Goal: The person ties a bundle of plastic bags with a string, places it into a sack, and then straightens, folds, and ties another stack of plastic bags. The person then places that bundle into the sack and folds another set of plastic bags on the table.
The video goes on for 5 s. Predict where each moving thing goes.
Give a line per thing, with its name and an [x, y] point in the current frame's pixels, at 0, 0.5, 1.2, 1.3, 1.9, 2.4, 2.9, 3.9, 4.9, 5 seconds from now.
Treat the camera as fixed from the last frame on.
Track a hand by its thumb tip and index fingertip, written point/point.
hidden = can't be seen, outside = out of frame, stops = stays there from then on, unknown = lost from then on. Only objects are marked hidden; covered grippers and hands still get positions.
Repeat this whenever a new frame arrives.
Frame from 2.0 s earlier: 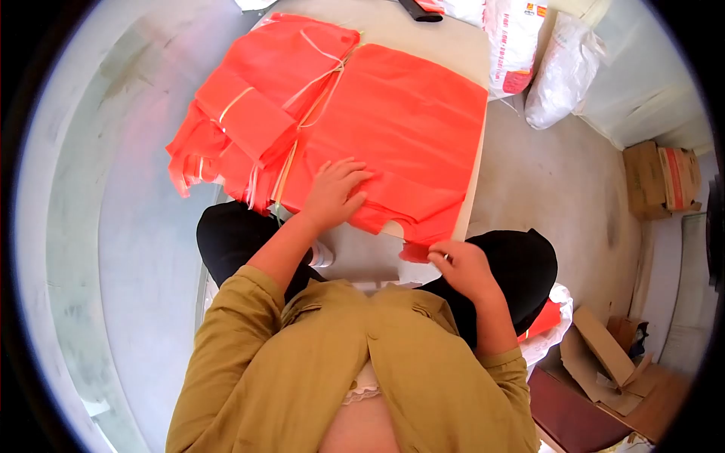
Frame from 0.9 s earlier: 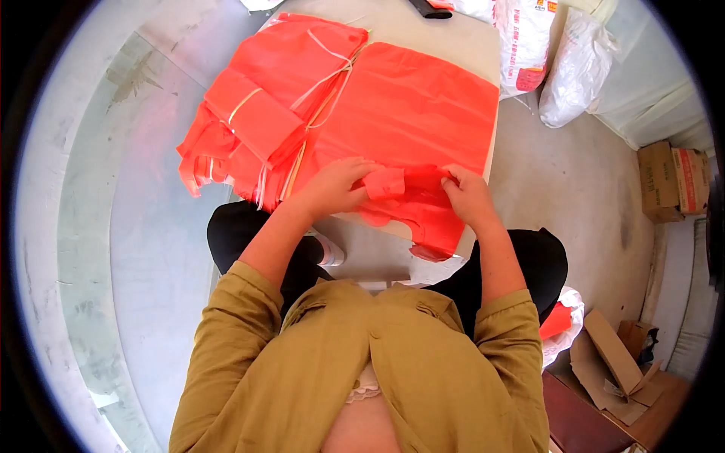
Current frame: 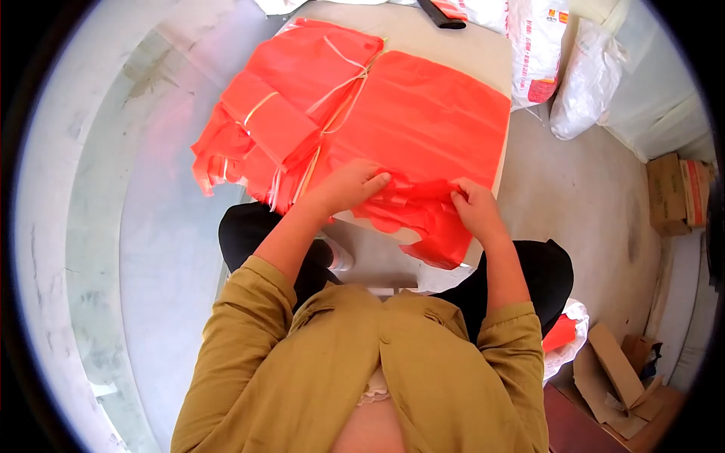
left hand: [385, 178]/[385, 177] [384, 200]/[391, 187] [396, 223]/[392, 188] [397, 227]/[397, 185] [410, 202]/[409, 188] [408, 199]/[408, 191] [409, 199]/[409, 191] [411, 207]/[410, 190] [412, 232]/[409, 188] [412, 233]/[410, 188]
right hand: [455, 195]/[452, 189] [456, 222]/[450, 206] [461, 218]/[468, 197] [462, 218]/[464, 202] [476, 195]/[482, 178] [456, 252]/[460, 231] [459, 237]/[461, 232] [455, 256]/[457, 243] [471, 228]/[464, 222] [472, 221]/[462, 216]

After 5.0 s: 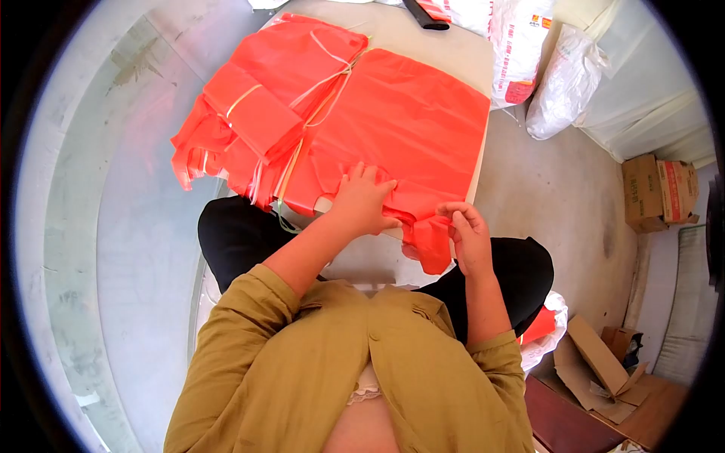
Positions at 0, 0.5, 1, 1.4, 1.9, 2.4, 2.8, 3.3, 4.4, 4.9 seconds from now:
batch of red plastic bags: [403, 140] [401, 136] [396, 134] [392, 132] [389, 133] [390, 133] [391, 131] [393, 130] [386, 151] [399, 149]
left hand: [394, 225]/[392, 181] [381, 226]/[380, 183] [362, 210]/[375, 174] [349, 202]/[371, 183] [349, 203]/[370, 184] [371, 189]/[367, 183] [363, 189]/[368, 174] [355, 194]/[370, 179] [335, 212]/[341, 202] [347, 175]/[340, 176]
right hand: [455, 212]/[444, 208] [422, 173]/[409, 166] [389, 203]/[378, 187] [388, 222]/[378, 207] [385, 208]/[384, 205] [391, 192]/[396, 185] [386, 211]/[380, 190] [389, 208]/[382, 184] [417, 225]/[407, 211] [426, 178]/[425, 177]

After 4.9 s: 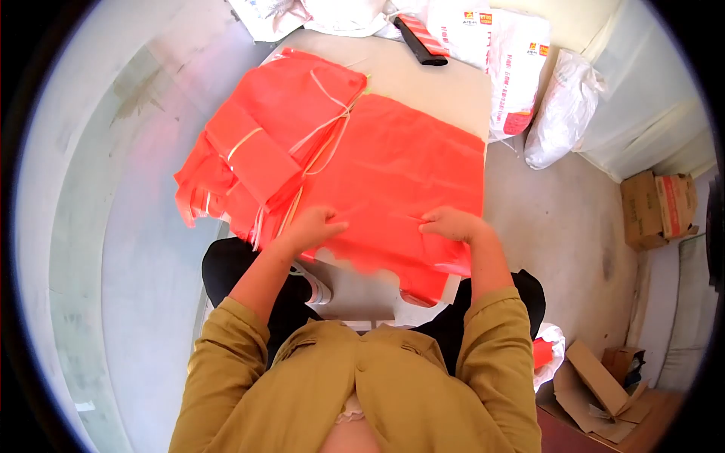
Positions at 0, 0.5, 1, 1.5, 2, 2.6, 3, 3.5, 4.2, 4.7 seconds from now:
batch of red plastic bags: [397, 198] [404, 199] [407, 197] [416, 201] stops
left hand: [345, 226]/[339, 225] [344, 226]/[337, 228] [345, 221]/[335, 230] [339, 215]/[333, 228] stops
right hand: [422, 227]/[422, 224] [455, 239]/[458, 229] [458, 241]/[460, 234] [459, 244]/[458, 242] [458, 243]/[459, 247] [457, 242]/[460, 245] [459, 242]/[461, 245] [467, 248]/[469, 246] [461, 248]/[462, 250] [464, 249]/[465, 250]

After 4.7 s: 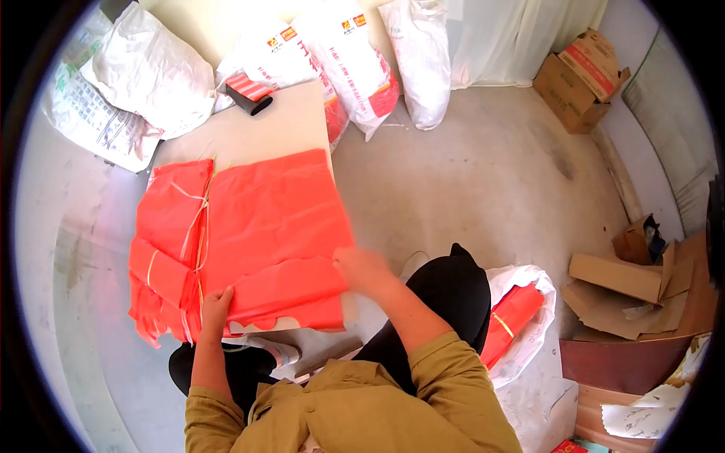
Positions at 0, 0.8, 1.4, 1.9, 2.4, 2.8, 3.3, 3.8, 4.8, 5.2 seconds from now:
batch of red plastic bags: [280, 246] [280, 245] [269, 255] [265, 256] [263, 255] [262, 259] [272, 264] [278, 259] stops
left hand: [229, 287]/[233, 299] [231, 290]/[229, 297] [230, 287]/[232, 300] [232, 290]/[225, 295] [258, 322]/[247, 287] [250, 317]/[243, 286] [227, 304]/[226, 299] [228, 268]/[225, 256] [226, 267]/[220, 261] [221, 267]/[218, 261]
right hand: [336, 264]/[342, 263] [339, 265]/[343, 263] [338, 273]/[332, 260] [348, 285]/[324, 275] [342, 286]/[319, 271] [336, 280]/[319, 269] [343, 263]/[345, 249] [345, 237]/[351, 222] [331, 246]/[330, 223] [298, 272]/[289, 248]

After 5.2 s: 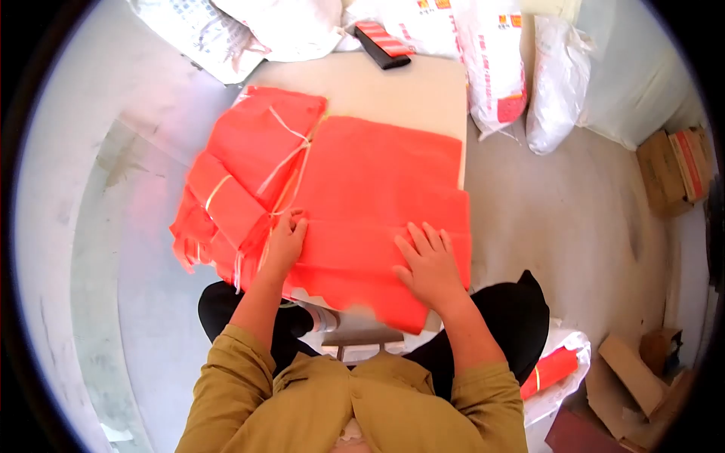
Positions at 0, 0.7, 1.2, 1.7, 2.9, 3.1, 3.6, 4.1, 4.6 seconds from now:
batch of red plastic bags: [376, 236] [375, 235] [381, 235] [379, 236] [391, 239] [392, 239] [386, 239] [375, 261] [371, 259]
left hand: [304, 221]/[302, 213] [301, 229]/[300, 223] [301, 226]/[300, 219] [304, 231]/[293, 214] [356, 281]/[359, 229] [353, 278]/[359, 231] [310, 261]/[337, 238] [301, 278]/[324, 259] [301, 252]/[296, 249]
right hand: [401, 265]/[402, 237] [398, 246]/[400, 226] [371, 280]/[368, 240] [355, 284]/[352, 242] [451, 285]/[443, 257] [453, 283]/[442, 258] [449, 286]/[442, 263] [450, 294]/[450, 265] [457, 265]/[452, 255]

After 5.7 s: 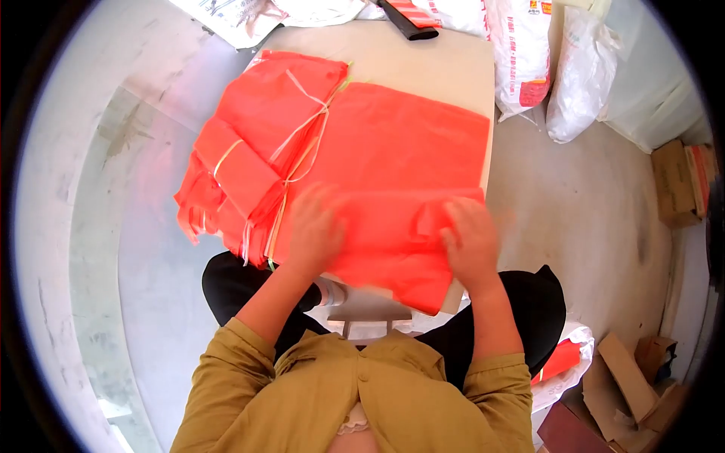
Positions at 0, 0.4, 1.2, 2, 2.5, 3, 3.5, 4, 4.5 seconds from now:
batch of red plastic bags: [391, 221] [403, 220] [410, 220] [417, 204] [423, 208] [416, 210] [415, 214] [421, 212] [418, 207]
left hand: [343, 221]/[342, 195] [376, 250]/[388, 206] [360, 239]/[384, 206] [352, 228]/[364, 203] [393, 237]/[390, 215] [381, 262]/[379, 218] [388, 311]/[416, 271] [397, 301]/[412, 282] [394, 298]/[413, 280]
right hand: [442, 231]/[451, 200] [440, 245]/[433, 213] [450, 233]/[440, 213] [466, 219]/[468, 189] [457, 201]/[448, 187] [437, 216]/[450, 188] [425, 238]/[437, 199] [407, 242]/[402, 219] [393, 245]/[393, 209]

